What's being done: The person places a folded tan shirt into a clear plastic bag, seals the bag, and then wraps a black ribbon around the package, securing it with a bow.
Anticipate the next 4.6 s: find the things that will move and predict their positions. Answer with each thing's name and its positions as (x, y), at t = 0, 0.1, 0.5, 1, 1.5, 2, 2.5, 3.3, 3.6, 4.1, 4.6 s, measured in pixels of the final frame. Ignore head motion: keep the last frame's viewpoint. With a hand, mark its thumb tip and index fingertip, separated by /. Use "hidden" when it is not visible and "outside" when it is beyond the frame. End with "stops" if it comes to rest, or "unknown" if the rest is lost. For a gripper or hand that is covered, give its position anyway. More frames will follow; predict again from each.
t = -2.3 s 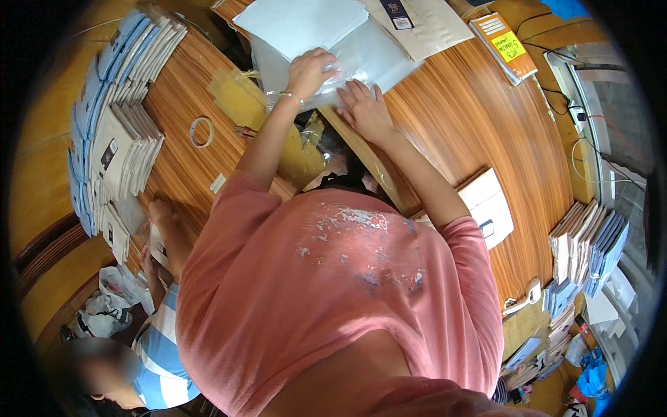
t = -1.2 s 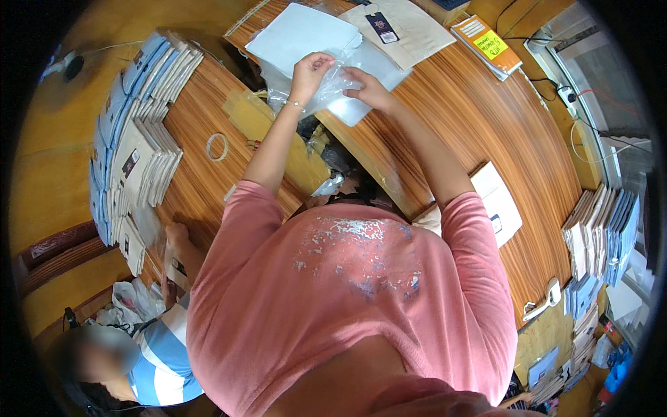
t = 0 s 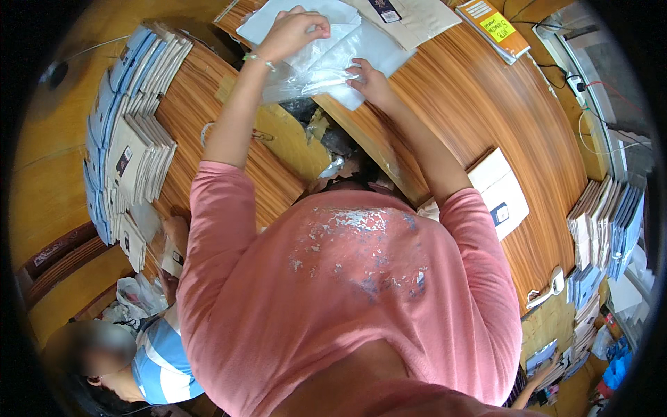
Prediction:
clear plastic bag: (316, 60) (315, 60) (314, 54) (310, 38) (329, 0) (434, 27) (534, 127) (546, 157) (542, 155) (538, 149) (537, 142)
left hand: (326, 35)/(323, 33) (323, 32)/(321, 32) (305, 12)/(310, 17) outside outside outside (500, 82)/(513, 80) (511, 140)/(511, 139) (505, 137)/(501, 134) (496, 136)/(493, 134) (504, 125)/(500, 110)
right hand: (348, 82)/(353, 61) (348, 82)/(353, 62) (349, 86)/(343, 74) (325, 110)/(320, 82) (331, 57)/(322, 49) (474, 57)/(468, 48) (549, 171)/(555, 163) (540, 207)/(544, 204) (540, 207)/(537, 204) (535, 202)/(534, 204) (528, 203)/(540, 204)

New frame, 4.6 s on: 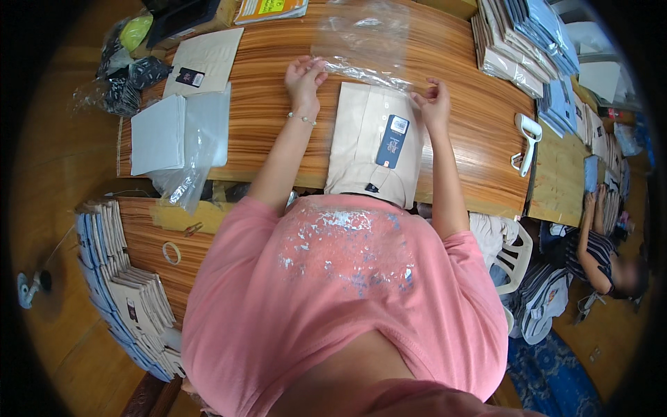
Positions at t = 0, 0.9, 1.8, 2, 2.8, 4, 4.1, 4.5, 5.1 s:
clear plastic bag: (364, 44) (376, 44) (389, 50) (383, 50) (383, 55) (383, 54) (383, 53) (382, 68) (372, 127)
left hand: (323, 64)/(310, 58) (369, 70)/(400, 100) (353, 72)/(351, 62) (351, 77)/(346, 63) (345, 75)/(345, 69) (347, 88)/(349, 78) (346, 90)/(347, 78) (339, 108)/(339, 100) (331, 183)/(333, 175)
right hand: (417, 93)/(428, 82) (430, 45)/(424, 37) (439, 86)/(434, 84) (435, 83)/(431, 83) (426, 95)/(425, 94) (421, 93)/(423, 93) (422, 100)/(424, 101) (417, 127)/(419, 126) (409, 192)/(410, 191)

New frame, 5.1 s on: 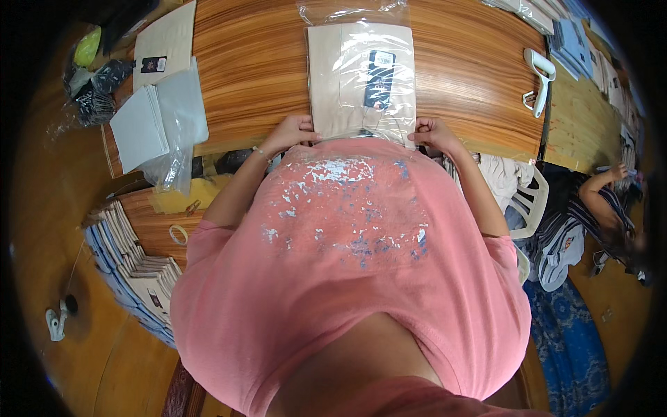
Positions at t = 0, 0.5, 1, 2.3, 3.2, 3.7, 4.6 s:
folded tan shirt with tag: (362, 83) (359, 81) (357, 68) (346, 12) (337, 4) (337, 14) (340, 11)
clear plastic bag: (360, 69) (359, 81) (357, 72) (347, 20) (340, 14) stops
left hand: (321, 134)/(323, 126) (311, 130)/(308, 134) (318, 124)/(316, 129) (360, 80)/(374, 82) (361, 64)/(359, 50) (344, 39)/(343, 36) (336, 40)/(325, 44)
right hand: (409, 136)/(411, 134) (410, 131)/(411, 136) (407, 121)/(406, 123) (404, 41)/(401, 26) (357, 31)/(333, 18) (348, 42)/(323, 33) (344, 41)/(322, 29)

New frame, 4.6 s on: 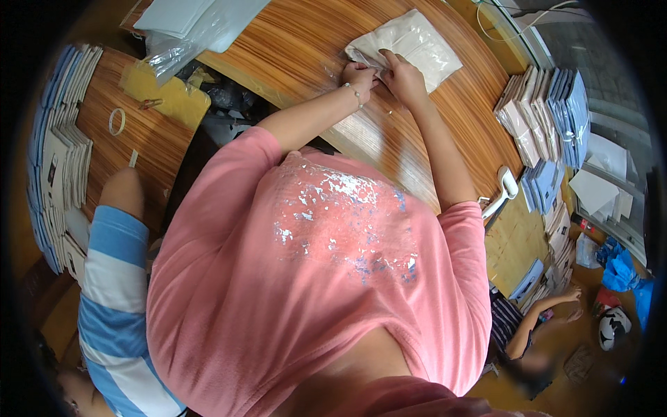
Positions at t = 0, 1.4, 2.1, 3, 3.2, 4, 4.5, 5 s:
folded tan shirt with tag: (406, 50) (417, 57) (412, 59) (404, 68) (402, 69) (405, 68) stops
clear plastic bag: (402, 54) (410, 62) (405, 66) (398, 73) stops
left hand: (377, 68)/(367, 65) (376, 84)/(379, 78) (363, 114)/(376, 97) (383, 104)/(405, 105) (383, 104)/(406, 104) (383, 104)/(406, 104) (372, 109)/(386, 108) (332, 78)/(343, 74)
right hand: (388, 71)/(383, 51) (397, 76)/(393, 57) (390, 86)/(390, 69) (334, 113)/(334, 108) (340, 129)/(340, 121) (391, 143)/(393, 135) (412, 145)/(416, 137) (407, 135)/(408, 127)

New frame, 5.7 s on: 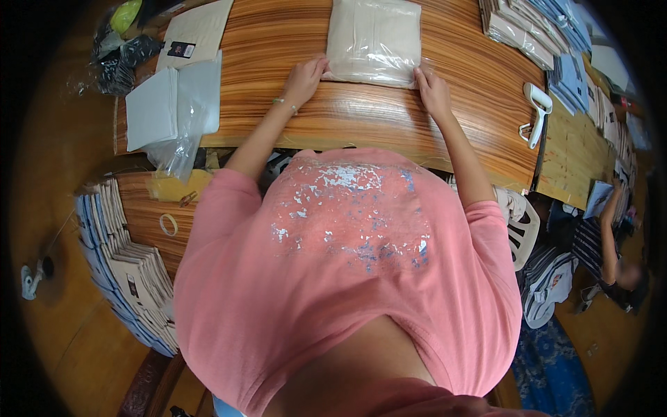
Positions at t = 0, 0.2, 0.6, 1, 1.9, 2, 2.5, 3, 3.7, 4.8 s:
folded tan shirt with tag: (374, 41) (374, 39) (374, 38) (375, 37) (374, 37) (375, 37) (375, 36) (375, 38) (376, 35) (414, 42)
clear plastic bag: (374, 42) (374, 40) (374, 39) (375, 38) (374, 37) (375, 38) (375, 36) (375, 38) (376, 35) (414, 42)
left hand: (326, 61)/(327, 64) (325, 48)/(326, 53) (328, 43)/(325, 47) (328, 42)/(323, 46) (324, 40)/(323, 45) (324, 40)/(324, 46) (327, 41)/(322, 45) (332, 47)/(335, 35) (351, 56)/(339, 35) (368, 3)/outside
right hand: (416, 69)/(418, 77) (416, 60)/(415, 67) (414, 54)/(413, 58) (413, 54)/(411, 64) (421, 47)/(419, 49) (422, 48)/(421, 48) (415, 48)/(414, 60) (414, 54)/(415, 52) (383, 65)/(406, 46) (481, 33)/(482, 25)

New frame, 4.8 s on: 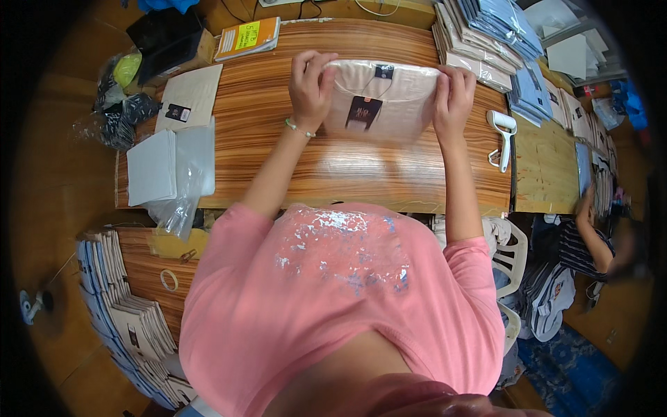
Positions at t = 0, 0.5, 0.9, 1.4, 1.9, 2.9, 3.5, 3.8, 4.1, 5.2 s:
folded tan shirt with tag: (379, 100) (365, 144) (366, 146) (371, 134) (371, 134) (371, 134) (371, 134) (378, 125) (378, 130) (398, 145)
clear plastic bag: (379, 100) (365, 144) (366, 146) (371, 134) (371, 134) (371, 134) (371, 134) (378, 125) (378, 130) (398, 145)
left hand: (337, 69)/(335, 60) (363, 133)/(365, 113) (365, 134)/(365, 116) (365, 133)/(364, 115) (363, 132)/(362, 115) (369, 103)/(369, 91) (372, 101)/(371, 87) (370, 90)/(359, 71) (376, 105)/(369, 83) (361, 120)/(367, 118)
right hand: (436, 79)/(436, 71) (366, 129)/(373, 110) (365, 131)/(372, 113) (365, 130)/(372, 113) (364, 130)/(373, 113) (371, 105)/(374, 89) (372, 101)/(378, 87) (378, 93)/(381, 72) (379, 106)/(383, 86) (434, 138)/(433, 133)

